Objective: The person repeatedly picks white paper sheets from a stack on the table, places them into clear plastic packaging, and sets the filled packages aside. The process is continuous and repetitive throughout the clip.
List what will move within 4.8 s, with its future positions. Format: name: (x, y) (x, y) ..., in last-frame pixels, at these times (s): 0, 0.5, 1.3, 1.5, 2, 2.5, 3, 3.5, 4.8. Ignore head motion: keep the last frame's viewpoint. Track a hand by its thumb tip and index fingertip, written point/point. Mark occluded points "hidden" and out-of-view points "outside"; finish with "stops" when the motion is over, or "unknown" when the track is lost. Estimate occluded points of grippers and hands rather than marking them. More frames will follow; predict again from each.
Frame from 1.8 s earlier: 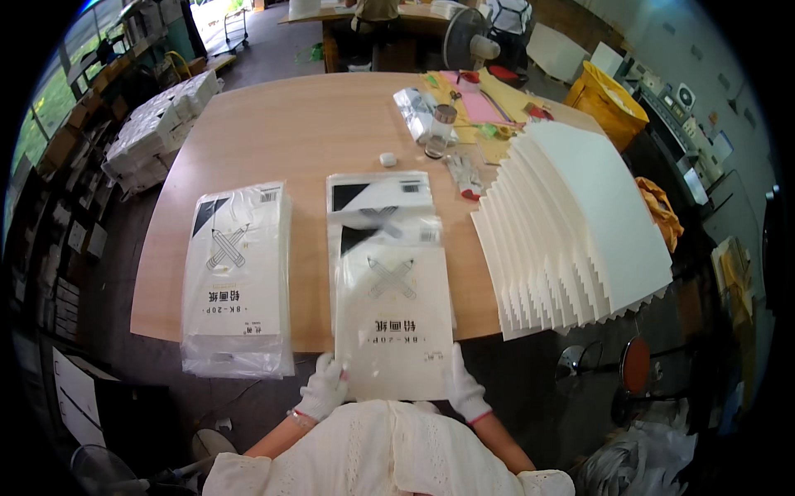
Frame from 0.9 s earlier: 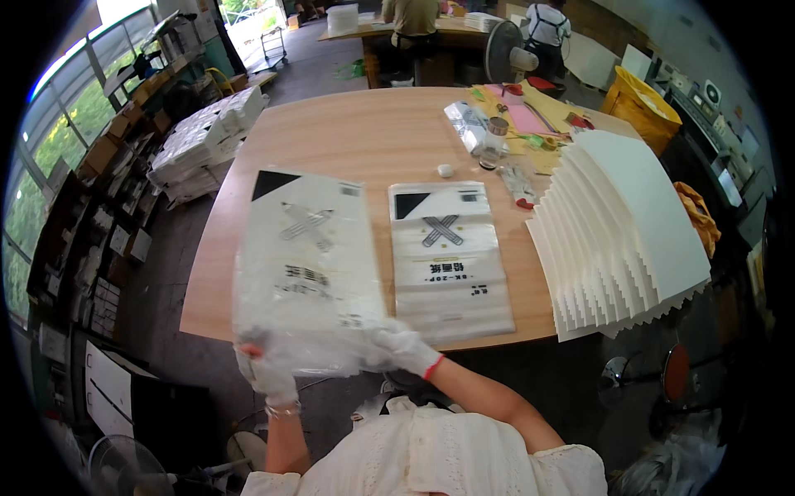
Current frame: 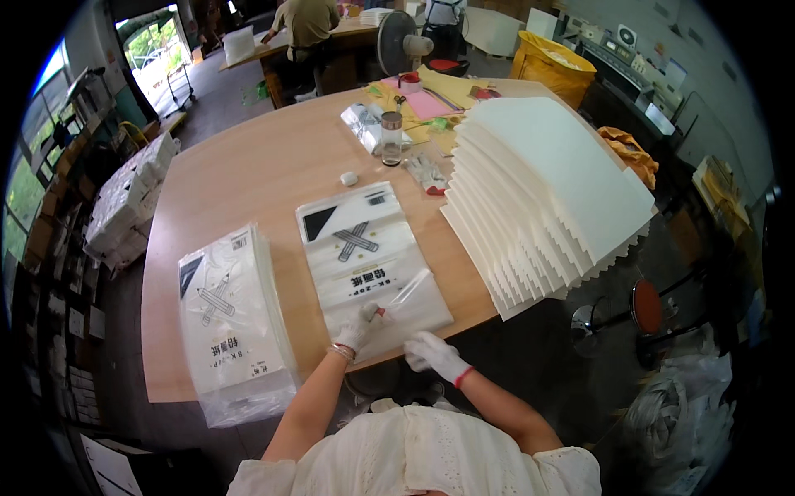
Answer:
printed clear plastic bag: (368, 267) (374, 264) (370, 269) (370, 269) (370, 269) (380, 261) (379, 274) (380, 321) (233, 320)
bundle of white paper sheets: (571, 167) (571, 167) (556, 147) (545, 239) (559, 271) (421, 316) (399, 328) (381, 316) (232, 315)
printed clear plastic bag: hidden hidden hidden hidden hidden (319, 223) (319, 223) (319, 223) (364, 269)
left hand: (381, 317)/(377, 315) (362, 260)/(364, 250) (493, 322)/(504, 293) (513, 299)/(525, 280) (451, 367)/(457, 329) (426, 323)/(429, 311) (343, 335)/(338, 321) (341, 405)/(343, 403) (386, 323)/(381, 317)
right hand: (413, 341)/(408, 338) (370, 298)/(372, 284) (610, 232)/(610, 210) (588, 324)/(586, 309) (490, 352)/(505, 336) (443, 316)/(452, 301) (440, 313)/(444, 281) (465, 400)/(459, 382) (440, 359)/(434, 353)

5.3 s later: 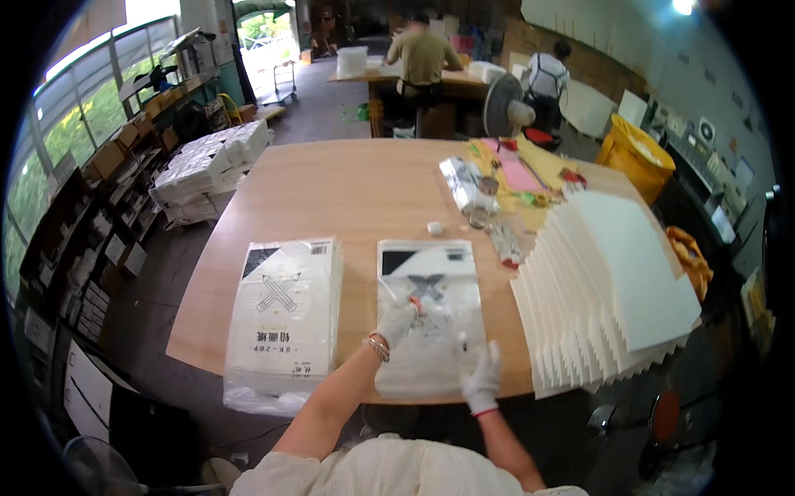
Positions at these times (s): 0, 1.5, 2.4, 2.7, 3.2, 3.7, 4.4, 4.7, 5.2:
printed clear plastic bag: (430, 316) (449, 331) (448, 310) (442, 337) (439, 356) (366, 328) (292, 313) stops
bundle of white paper sheets: (634, 267) (599, 356) (449, 371) (437, 376) (440, 352) (367, 320) (293, 308) stops
printed clear plastic bag: hidden hidden hidden (436, 259) (436, 259) (436, 259) (436, 259) (441, 316) (447, 316)
left hand: (417, 305)/(419, 306) (504, 432)/(525, 400) (417, 329)/(424, 317) (386, 365)/(385, 364) (371, 420)/(372, 415) (298, 403)/(303, 410) (413, 364)/(413, 361) (427, 332)/(422, 326) (419, 341)/(418, 341)
right hand: (466, 361)/(476, 353) (523, 416)/(550, 392) (494, 346)/(505, 333) (482, 386)/(498, 363) (471, 434)/(482, 419) (414, 380)/(406, 368) (466, 406)/(462, 405) (486, 416)/(481, 412) (429, 344)/(422, 347)

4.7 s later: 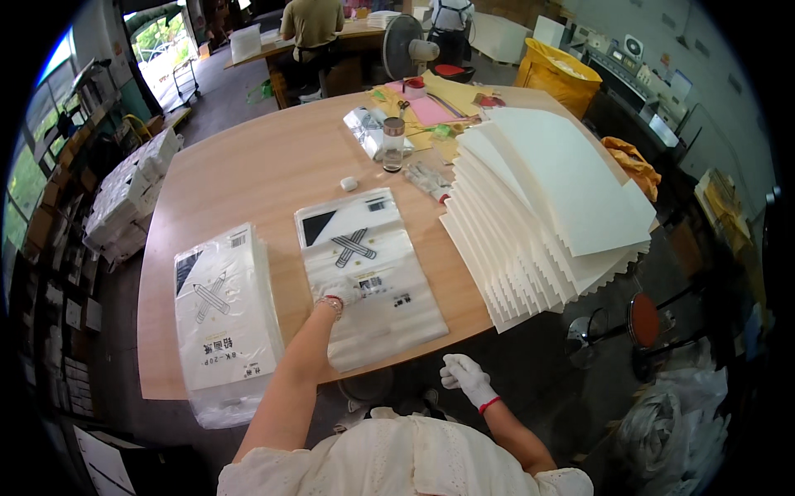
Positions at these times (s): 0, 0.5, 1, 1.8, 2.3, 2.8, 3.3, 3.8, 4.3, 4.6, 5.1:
printed clear plastic bag: (366, 275) (369, 274) (369, 272) (368, 288) (368, 288) (368, 290) (372, 279) (381, 339) (343, 329) (213, 333) (223, 327)
bundle of white paper sheets: (574, 177) (574, 177) (574, 177) (573, 177) (542, 280) (423, 331) (395, 327) (383, 340) (344, 321) (211, 323) (222, 319)
left hand: (362, 295)/(356, 289) (353, 308)/(352, 308) (367, 269)/(364, 266) (510, 322)/(521, 303) (473, 399)/(479, 352) (433, 337)/(433, 312) (342, 314)/(338, 306) (351, 407)/(348, 405) (308, 415)/(309, 417) (189, 398)/(194, 395) (360, 383)/(357, 376)
right hand: (450, 364)/(445, 360) (363, 308)/(360, 313) (361, 299)/(370, 289) (589, 247)/(589, 222) (490, 366)/(515, 332) (441, 357)/(445, 346) (432, 295)/(438, 277) (444, 392)/(446, 364) (402, 365)/(394, 359) (288, 385)/(286, 387) (404, 378)/(401, 372)

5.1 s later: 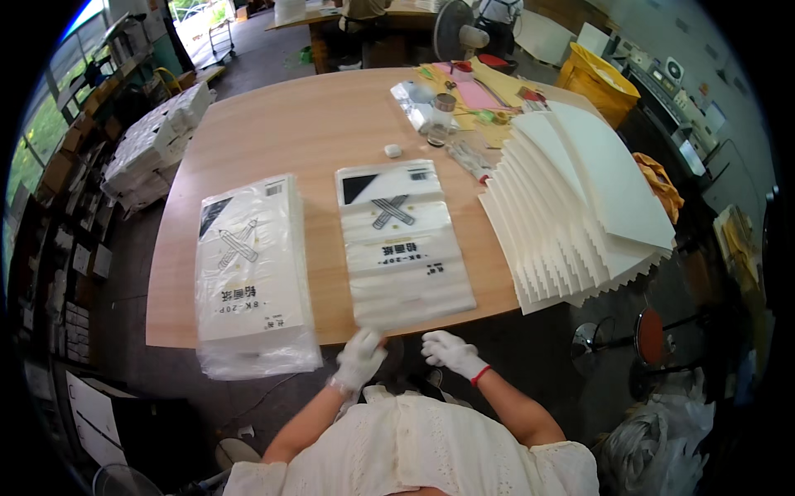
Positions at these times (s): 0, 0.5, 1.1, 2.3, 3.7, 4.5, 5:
printed clear plastic bag: (401, 243) (399, 241) (410, 235) (412, 248) (417, 296) (299, 261) (251, 269)
bundle of white paper sheets: (612, 176) (612, 176) (612, 176) (575, 272) (417, 300) (298, 252) (251, 261)
left hand: (382, 346)/(380, 339) (407, 279)/(407, 277) (420, 233)/(416, 218) (498, 356)/(514, 306) (372, 358)/(376, 353) (248, 361)/(250, 361) (315, 374)/(315, 369)
right hand: (427, 346)/(423, 341) (424, 284)/(414, 282) (414, 276)/(415, 262) (555, 331)/(554, 311) (464, 355)/(467, 325) (368, 311)/(358, 305) (380, 355)/(376, 352)

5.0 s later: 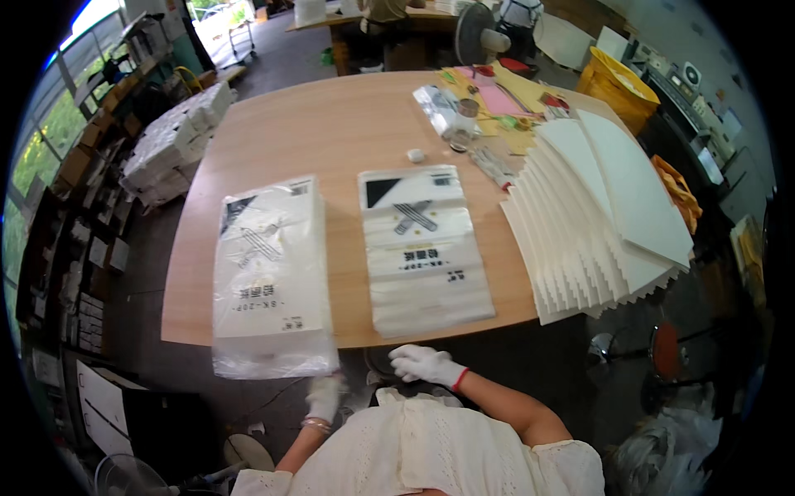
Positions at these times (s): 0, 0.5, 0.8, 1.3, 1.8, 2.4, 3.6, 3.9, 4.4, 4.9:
printed clear plastic bag: (424, 249) (432, 246) (426, 245) (433, 245) (448, 260) (448, 260) (424, 246) (440, 315) (420, 301) (267, 273)
bundle of white paper sheets: (636, 188) (636, 188) (636, 188) (636, 188) (651, 185) (591, 275) (432, 317) (437, 319) (418, 293) (266, 264)
left hand: (331, 376)/(331, 371) (420, 297)/(418, 294) (394, 244)/(397, 247) (423, 248)/(423, 225) (524, 308)/(532, 284) (505, 384)/(530, 337) (385, 297)/(380, 287) (393, 393)/(395, 384) (372, 362)/(370, 369) (224, 360)/(223, 355)
right hand: (397, 360)/(393, 357) (454, 330)/(449, 331) (449, 288)/(457, 284) (442, 297)/(438, 282) (645, 222)/(647, 204) (538, 342)/(554, 323) (486, 299)/(491, 299) (478, 388)/(475, 378) (451, 347)/(446, 336) (329, 351)/(329, 349)

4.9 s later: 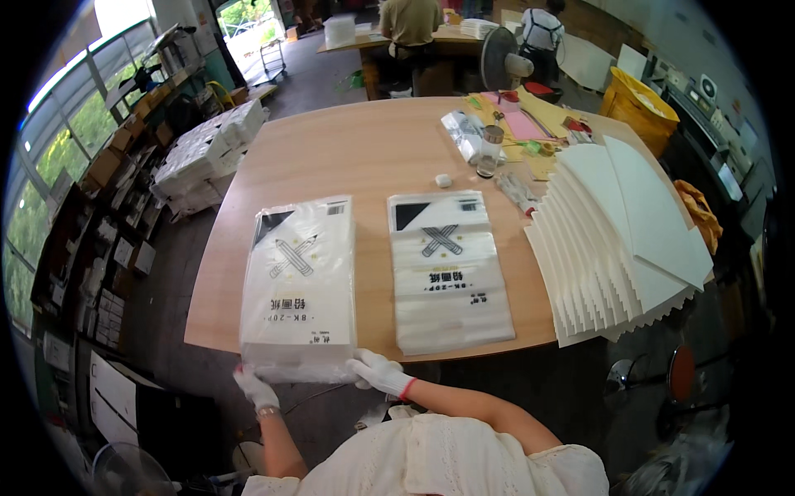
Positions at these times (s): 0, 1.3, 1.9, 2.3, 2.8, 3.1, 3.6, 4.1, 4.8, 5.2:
printed clear plastic bag: (448, 270) (459, 269) (466, 266) (466, 266) (466, 266) (460, 276) (457, 270) (467, 340) (409, 289) (302, 284)
bundle of white paper sheets: (653, 213) (653, 213) (666, 219) (624, 289) (574, 313) (497, 344) (464, 323) (465, 339) (407, 279) (302, 275)
left hand: (249, 364)/(248, 360) (460, 253)/(461, 244) (519, 304)/(522, 282) (566, 321)/(576, 312) (480, 328)/(483, 292) (505, 335)/(508, 318) (415, 298)/(405, 278) (411, 412)/(414, 402) (345, 369)/(346, 374) (249, 365)/(248, 359)
right hand: (354, 364)/(354, 362) (449, 298)/(453, 283) (650, 242)/(654, 223) (622, 373)/(613, 354) (544, 376)/(558, 359) (504, 352)/(507, 339) (506, 297)/(514, 282) (488, 411)/(490, 385) (462, 342)/(454, 335) (358, 358)/(358, 356)

